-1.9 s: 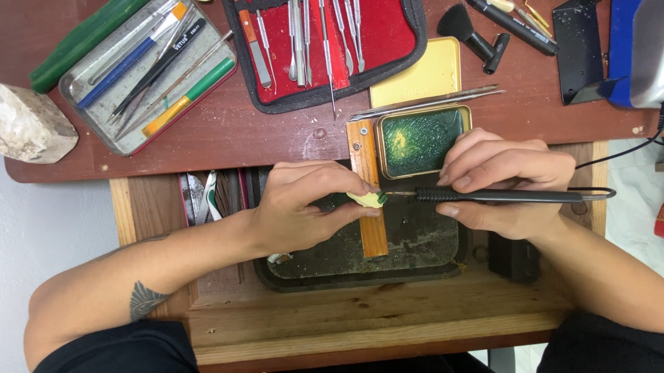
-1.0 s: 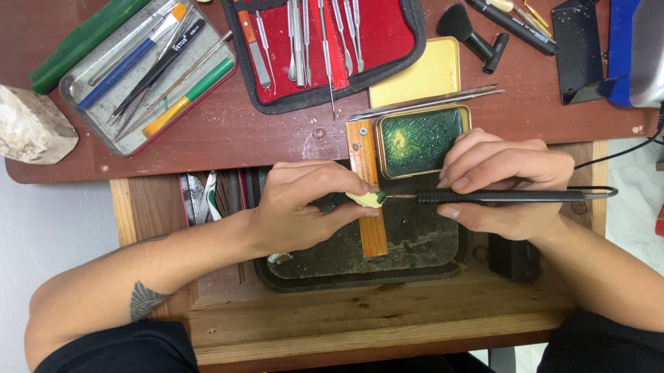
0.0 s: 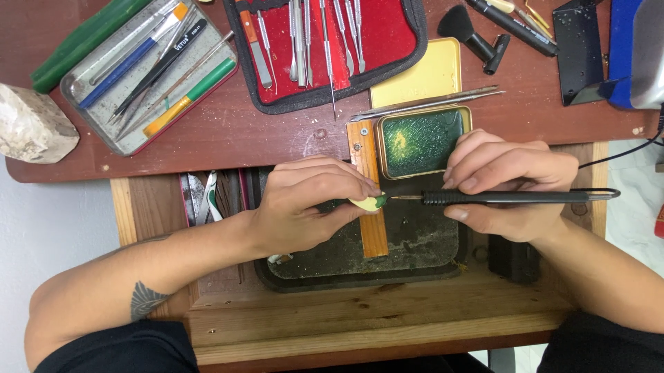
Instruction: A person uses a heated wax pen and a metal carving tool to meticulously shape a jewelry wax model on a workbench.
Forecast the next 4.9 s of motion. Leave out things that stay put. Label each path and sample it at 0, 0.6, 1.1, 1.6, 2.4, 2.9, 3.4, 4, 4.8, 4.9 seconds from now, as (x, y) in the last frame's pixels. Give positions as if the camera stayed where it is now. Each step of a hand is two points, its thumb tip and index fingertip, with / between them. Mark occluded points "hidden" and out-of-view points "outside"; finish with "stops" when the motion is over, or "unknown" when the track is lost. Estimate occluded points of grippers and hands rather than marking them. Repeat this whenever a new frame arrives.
yellow dental model with green wax: (369, 203) (369, 203) (369, 194) (371, 193) (370, 192) (370, 192) (370, 192) (369, 187) (362, 188) (363, 189)
black corded wax pen: (499, 197) (493, 202) (508, 192) (499, 193) (499, 194) (500, 193) (501, 193) (509, 186) (503, 192) (502, 194)
left hand: (376, 207)/(368, 201) (377, 207)/(369, 201) (376, 224)/(365, 173) (375, 222)/(371, 169) (376, 223)/(371, 169) (376, 224)/(373, 169) (375, 225)/(373, 168) (370, 216)/(361, 169) (366, 214)/(345, 174) (369, 215)/(346, 177)
right hand: (445, 213)/(465, 191) (436, 217)/(458, 197) (460, 210)/(478, 183) (447, 211)/(468, 186) (446, 213)/(468, 188) (447, 212)/(468, 187) (449, 212)/(470, 187) (461, 199)/(482, 176) (455, 212)/(472, 184) (452, 214)/(472, 188)

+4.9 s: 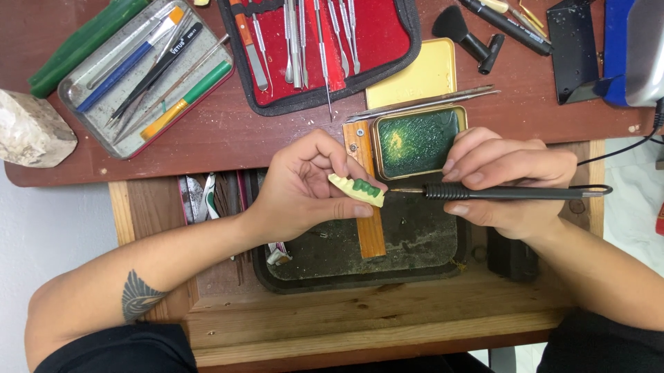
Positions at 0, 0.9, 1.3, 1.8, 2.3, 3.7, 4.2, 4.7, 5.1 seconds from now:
yellow dental model with green wax: (358, 190) (361, 193) (359, 194) (369, 196) (376, 190) (360, 193) (355, 160) (366, 170) (372, 185)
black corded wax pen: (496, 193) (498, 189) (497, 190) (502, 185) (507, 183) (499, 202) (509, 187) (507, 183) (499, 192)
left hand: (364, 215)/(341, 177) (352, 195)/(368, 168) (349, 191)/(364, 172) (363, 214)/(358, 187) (359, 203)/(353, 208) (354, 211)/(356, 225) (354, 181)/(349, 167) (366, 207)/(367, 185) (371, 212)/(363, 149)
right hand: (448, 214)/(466, 187) (454, 209)/(471, 180) (451, 211)/(470, 181) (462, 206)/(478, 175) (466, 202)/(484, 173) (455, 226)/(474, 200) (470, 208)/(491, 174) (462, 199)/(487, 175) (451, 206)/(473, 189)

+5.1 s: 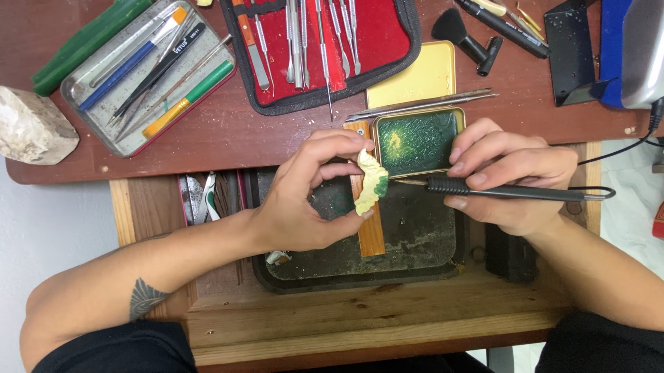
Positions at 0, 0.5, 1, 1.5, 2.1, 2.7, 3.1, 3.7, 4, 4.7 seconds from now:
yellow dental model with green wax: (372, 182) (372, 197) (373, 203) stops
left hand: (372, 209)/(364, 147) (374, 208)/(367, 173) (368, 208)/(367, 184) stops
right hand: (450, 204)/(472, 188) (445, 207)/(467, 189) (441, 210)/(463, 194) stops

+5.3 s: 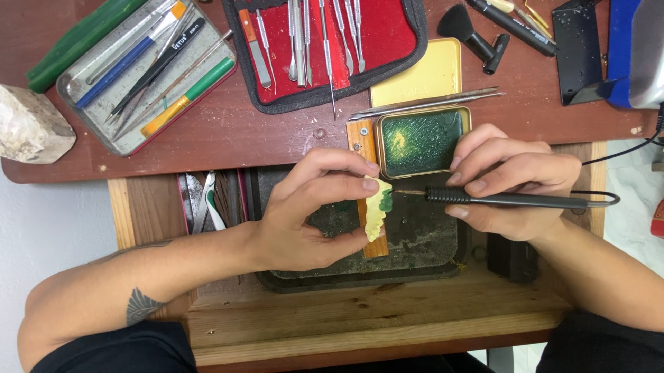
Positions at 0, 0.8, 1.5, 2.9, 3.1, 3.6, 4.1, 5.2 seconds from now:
yellow dental model with green wax: (378, 207) (378, 208) (377, 209) (378, 209) (378, 209) (376, 209) (373, 202) (354, 183)
black corded wax pen: (499, 199) (498, 200) (499, 199) (501, 197) (502, 197) (503, 196) (528, 180) (516, 180)
left hand: (374, 214)/(372, 188) (376, 217)/(373, 187) (378, 219)/(371, 185) (379, 220)/(370, 184) (379, 222)/(370, 185) (376, 220)/(370, 187) (363, 219)/(357, 176) (361, 199)/(347, 155)
right hand: (449, 213)/(471, 195) (450, 215)/(470, 196) (450, 214)/(471, 196) (448, 207)/(470, 189) (449, 207)/(473, 188) (449, 206)/(472, 187) (486, 193)/(505, 168) (470, 188)/(488, 168)

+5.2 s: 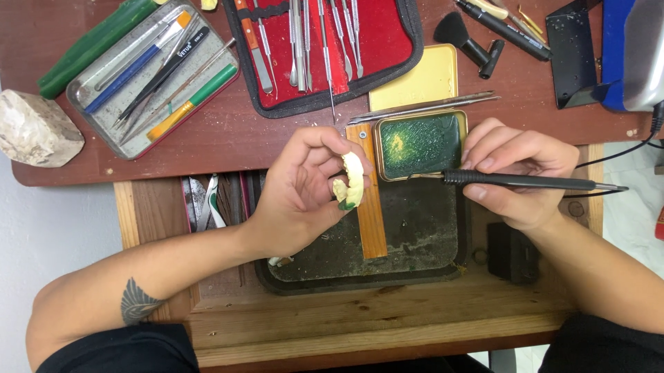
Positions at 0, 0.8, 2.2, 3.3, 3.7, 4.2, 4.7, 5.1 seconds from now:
yellow dental model with green wax: (352, 183) (354, 184) (353, 182) (379, 232) (384, 213) (383, 221) (383, 225) (381, 217)
black corded wax pen: (509, 180) (506, 182) (505, 181) (550, 146) outside (655, 22) (643, 35) (631, 30)
left hand: (358, 199)/(344, 157) (351, 216)/(355, 151) (345, 212)/(362, 165) (362, 266)/(383, 193) (370, 250)/(380, 177) (369, 258)/(379, 184) (370, 263)/(380, 190) (368, 253)/(376, 180)
right hand: (465, 189)/(482, 169) (462, 189)/(479, 170) (462, 188)/(478, 169) (520, 149)/(551, 139) outside outside (648, 70)/(631, 131) outside

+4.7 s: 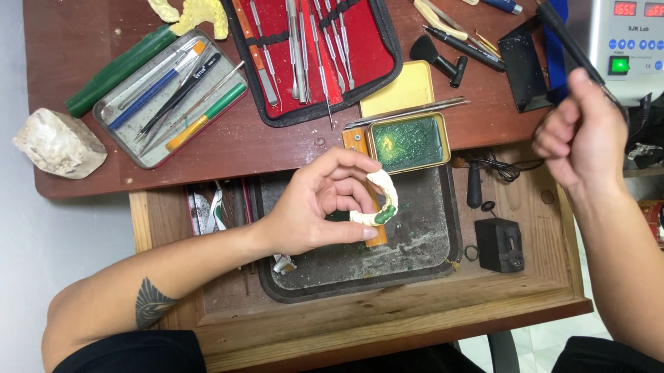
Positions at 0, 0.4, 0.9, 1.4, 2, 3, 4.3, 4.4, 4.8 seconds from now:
yellow dental model with green wax: (383, 202) (380, 196) (375, 185) (365, 181) (352, 170) (359, 176) (356, 184) stops
black corded wax pen: (569, 44) (563, 43) (548, 44) (548, 34) stops
metal carving tool: (405, 111) (405, 111) (405, 111) (405, 111) (400, 113) (396, 170) (409, 177) stops
left hand: (374, 236)/(378, 173) (372, 228)/(374, 165) (369, 214)/(378, 155) (358, 198)/(367, 177) (341, 176)/(354, 163) (366, 198)/(361, 169) (358, 209)/(366, 172) (358, 208)/(363, 167) (359, 209)/(365, 163)
right hand: (578, 71)/(575, 119) (602, 94)/(621, 99) (546, 102)/(556, 88) (465, 113)/(462, 94) (419, 112)/(411, 109) (403, 177)/(392, 171) (415, 176)/(408, 177) (416, 176)/(411, 175) (415, 174)/(406, 171)

